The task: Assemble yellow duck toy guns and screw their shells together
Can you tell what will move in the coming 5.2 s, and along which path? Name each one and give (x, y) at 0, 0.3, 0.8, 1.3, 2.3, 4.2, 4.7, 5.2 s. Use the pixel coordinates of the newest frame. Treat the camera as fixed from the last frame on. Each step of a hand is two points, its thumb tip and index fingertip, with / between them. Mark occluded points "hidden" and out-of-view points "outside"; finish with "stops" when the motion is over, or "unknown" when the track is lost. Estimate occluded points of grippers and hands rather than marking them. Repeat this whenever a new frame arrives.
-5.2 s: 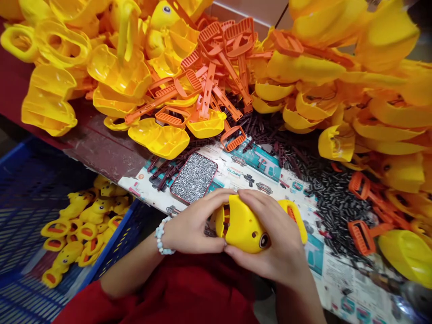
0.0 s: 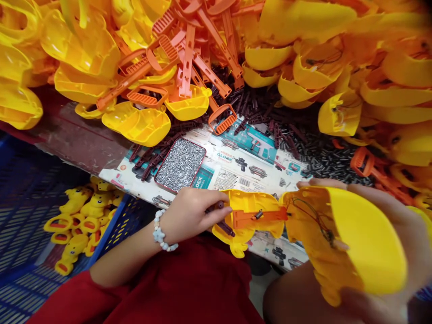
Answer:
yellow duck shell half with eye and screw holes: (351, 238) (288, 222) (269, 219) (266, 220) (265, 216) hidden hidden hidden
yellow duck shell half with inner ribs: (250, 216) (240, 212) (232, 209) (234, 210) (238, 205) (249, 185) (242, 196) (245, 209)
orange trigger lever: (260, 217) (245, 212) (236, 211) (241, 214) (243, 218) hidden hidden hidden
dark maroon plastic clip: (225, 227) (223, 201) (219, 213) (225, 198) hidden hidden (234, 193) (241, 196)
dark maroon plastic clip: hidden hidden (223, 196) hidden hidden (248, 188) (248, 190) (248, 191)
left hand: (231, 207)/(229, 204) (229, 211)/(235, 198) (207, 210)/(222, 220) (219, 210)/(221, 217) (229, 220)/(219, 223) (240, 186)/(243, 193) (226, 186)/(237, 192) (231, 193)/(243, 192)
right hand: (342, 267)/(352, 187) (250, 240)/(288, 184) (236, 234)/(272, 184) (236, 237)/(275, 185) (223, 225)/(262, 178) unknown

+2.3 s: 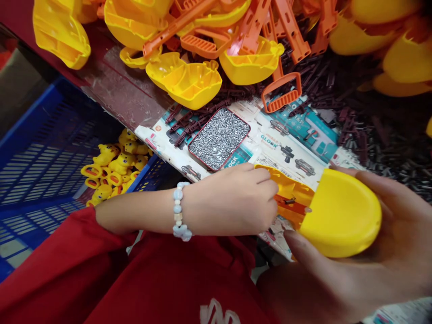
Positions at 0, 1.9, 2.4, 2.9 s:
yellow duck shell half with inner ribs: (287, 193) (305, 174) (292, 185) (290, 200)
dark maroon plastic clip: hidden hidden (280, 179) (287, 185)
dark maroon plastic clip: hidden (303, 177) (299, 180) (294, 182)
left hand: (270, 207)/(253, 206) (297, 172)/(294, 182) (271, 170)/(284, 179) (275, 179)/(290, 181)

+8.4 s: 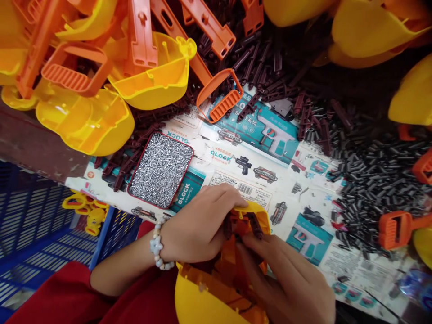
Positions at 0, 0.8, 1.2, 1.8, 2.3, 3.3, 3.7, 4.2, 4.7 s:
yellow duck shell half with eye and screw holes: (211, 300) (214, 293) (213, 296) (211, 301) (224, 304) (214, 303) (215, 302) (213, 304) (210, 303)
yellow duck shell half with inner ribs: (248, 236) (248, 228) (247, 223) (249, 225) (248, 238) (251, 237) (250, 229) (249, 229) (249, 226)
orange trigger lever: (242, 252) (235, 259) (234, 257) (233, 263) (237, 263) (236, 263) (236, 257) (235, 257) (234, 260)
dark maroon plastic clip: (228, 225) (233, 232) (236, 235) (240, 238) (234, 241) (235, 243) (244, 240) stops
dark maroon plastic clip: (255, 225) (260, 229) (258, 226) (260, 227) (259, 236) (259, 239) (263, 231) (258, 228) (259, 229)
left hand: (225, 224)/(250, 210) (227, 214)/(243, 213) (232, 216)/(242, 212) (239, 219)/(242, 217) (225, 221)/(241, 220) (232, 224)/(242, 218) (237, 224)/(238, 219) (236, 223)/(236, 218) (240, 221)/(238, 217)
right hand: (250, 246)/(245, 243) (250, 231)/(250, 237) (250, 231)/(250, 234) (252, 231)/(248, 233) (255, 255)/(264, 260) (253, 252)/(249, 254) (253, 239)/(253, 239) (250, 235)/(249, 235) (254, 233)/(249, 232)

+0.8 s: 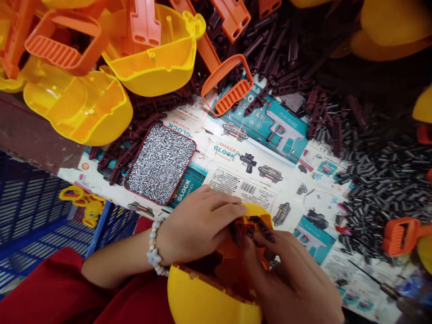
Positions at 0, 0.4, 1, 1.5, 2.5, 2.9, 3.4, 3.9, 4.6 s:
yellow duck shell half with eye and screw holes: (213, 297) (212, 300) (210, 304) (222, 308) (212, 307) (213, 306) (211, 309) (208, 308) (237, 302)
yellow duck shell half with inner ribs: (251, 229) (251, 224) (252, 226) (251, 239) (254, 239) (253, 230) (251, 230) (252, 227) (249, 230)
dark maroon plastic clip: (235, 233) (237, 236) (242, 240) (235, 241) (236, 244) (245, 241) (245, 239) (249, 240) hidden
dark maroon plastic clip: (264, 230) (262, 228) (264, 229) (262, 238) (262, 241) (267, 233) (262, 230) (264, 231) hidden
left hand: (229, 213)/(246, 213) (235, 216)/(245, 212) (242, 219)/(244, 217) (227, 220)/(243, 220) (233, 224)/(244, 218) (239, 224)/(240, 218) (238, 223)/(237, 217) (242, 222)/(239, 217) (244, 234)/(248, 223)
right hand: (253, 233)/(253, 238) (253, 232)/(253, 235) (255, 232)/(250, 234) (258, 258)/(266, 263) (255, 255)/(251, 256) (256, 241)/(256, 241) (253, 236)/(252, 237) (258, 234)/(252, 234) (274, 251)/(260, 244)

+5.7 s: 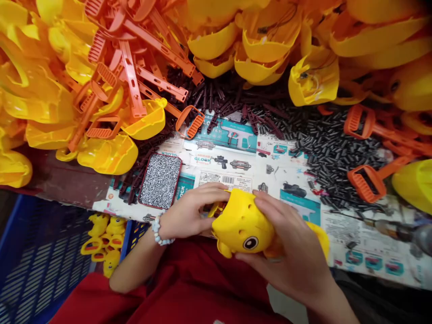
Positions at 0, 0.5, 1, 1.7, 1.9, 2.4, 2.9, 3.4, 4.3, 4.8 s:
yellow duck shell half with eye and screw holes: (244, 225) (239, 230) (240, 233) (236, 242) (236, 242) (233, 238) (232, 236) (238, 246) (234, 244) (232, 243)
yellow duck shell half with inner ribs: (217, 212) (215, 219) (216, 221) (213, 226) (212, 226) (212, 228) (212, 229) (212, 230) (210, 230) (209, 227)
orange trigger lever: hidden (320, 253) (323, 258) (314, 255) (311, 253) (310, 252) (304, 251) (298, 247) (304, 250) (299, 247)
left hand: (226, 219)/(238, 202) (220, 230)/(236, 204) (237, 250)/(230, 191) (219, 273)/(227, 206) (220, 279)/(229, 207) (222, 271)/(222, 203) (225, 272)/(227, 200) (207, 252)/(231, 208) (214, 258)/(226, 207) (214, 247)/(225, 202)
right hand: (238, 244)/(250, 203) (239, 246)/(242, 213) (240, 249)/(244, 220) (239, 260)/(240, 230) (239, 258)/(242, 227) (237, 255)/(236, 225) (236, 252)/(236, 220) (240, 263)/(244, 229) (238, 261)/(237, 231) (235, 259)/(235, 225)

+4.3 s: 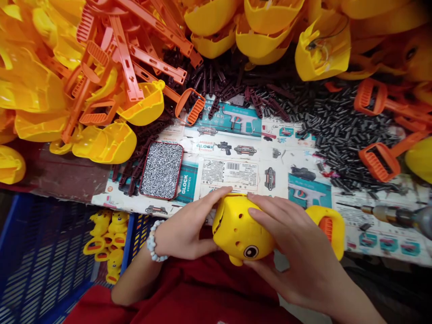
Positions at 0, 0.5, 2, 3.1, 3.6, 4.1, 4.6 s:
yellow duck shell half with eye and screw holes: (244, 229) (242, 227) (228, 237) (223, 233) (223, 227) (192, 177) (157, 193)
yellow duck shell half with inner ribs: (217, 216) (216, 213) (229, 211) (223, 205) (224, 204) (208, 147) (186, 186)
orange trigger lever: (325, 229) (319, 226) hidden hidden hidden hidden (49, 35)
left hand: (224, 246)/(233, 191) (222, 235)/(232, 186) (247, 265)/(227, 193) (246, 290)/(204, 169) (238, 248)/(220, 192) (147, 176)/(188, 161) (152, 182)/(181, 171)
right hand: (250, 247)/(247, 215) (247, 244)/(245, 209) (263, 222)/(248, 203) (256, 217)/(243, 198) (256, 218)/(240, 199) unknown

